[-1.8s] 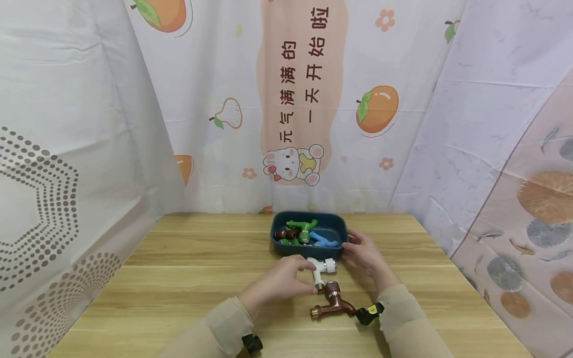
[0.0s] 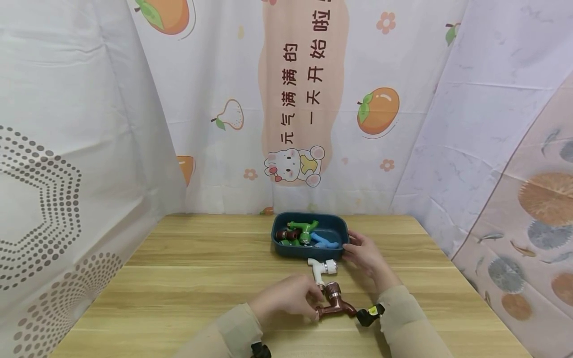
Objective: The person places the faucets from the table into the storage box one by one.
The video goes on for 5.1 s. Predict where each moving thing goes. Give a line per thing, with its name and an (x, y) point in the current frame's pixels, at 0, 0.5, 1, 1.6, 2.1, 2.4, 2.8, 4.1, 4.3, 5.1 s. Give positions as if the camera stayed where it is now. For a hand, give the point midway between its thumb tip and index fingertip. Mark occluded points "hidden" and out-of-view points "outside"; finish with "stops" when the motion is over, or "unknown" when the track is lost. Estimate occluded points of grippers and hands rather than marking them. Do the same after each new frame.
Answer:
brown faucet: (336, 304) (336, 304) (336, 304) (334, 303) (333, 301) (332, 296) (326, 286) (309, 256) (307, 253) (303, 246)
left hand: (318, 317) (315, 316) (316, 316) (312, 309) (313, 306) (314, 303) (308, 293) (291, 266) (290, 264) (286, 257)

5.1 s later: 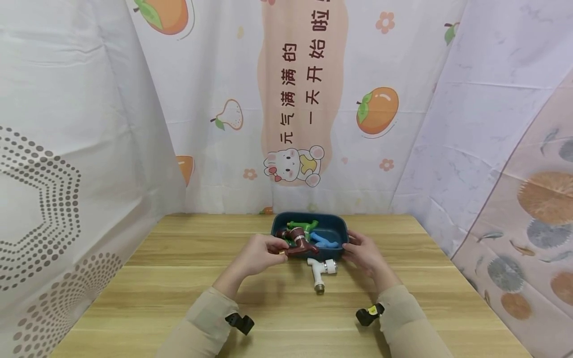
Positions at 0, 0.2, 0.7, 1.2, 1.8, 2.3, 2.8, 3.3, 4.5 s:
brown faucet: (303, 246) (302, 244) (300, 237) (303, 230) (309, 224) (312, 223) (319, 223) (322, 225) (321, 237)
left hand: (286, 257) (286, 255) (287, 248) (289, 241) (298, 233) (302, 231) (310, 231) (312, 233) (309, 227)

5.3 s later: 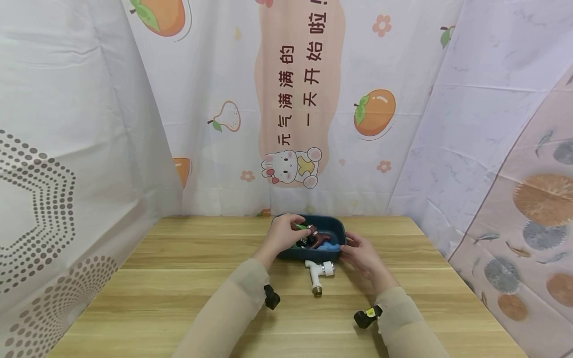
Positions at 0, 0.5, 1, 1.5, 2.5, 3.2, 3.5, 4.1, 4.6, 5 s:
left hand: (306, 228) (306, 228) (305, 232) (307, 240) (312, 261) (314, 275) (315, 279) (314, 285) (315, 288) (310, 287)

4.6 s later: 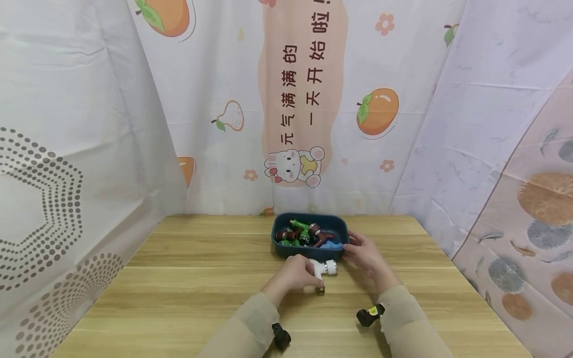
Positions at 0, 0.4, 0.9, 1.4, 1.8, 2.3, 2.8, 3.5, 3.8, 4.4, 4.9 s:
white faucet: (321, 268) (317, 269) (311, 273) (312, 274) (313, 275) (315, 274) (318, 269) (314, 253) (311, 247) (310, 244) (309, 234)
left hand: (317, 287) (312, 285) (300, 284) (298, 286) (298, 285) (298, 281) (301, 274) (299, 259) (296, 254) (294, 251) (294, 242)

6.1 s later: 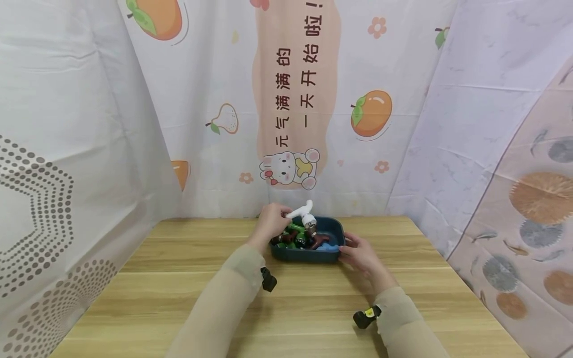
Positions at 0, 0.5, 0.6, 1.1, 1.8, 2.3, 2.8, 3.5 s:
white faucet: (304, 212) (301, 211) (300, 212) (297, 217) (296, 232) stops
left hand: (290, 219) (287, 218) (286, 218) (284, 223) (283, 225) (281, 222) (279, 215) (270, 212)
right hand: (341, 242) (341, 243) (341, 242) (342, 242) (341, 243) (341, 242) (346, 233) (353, 221)

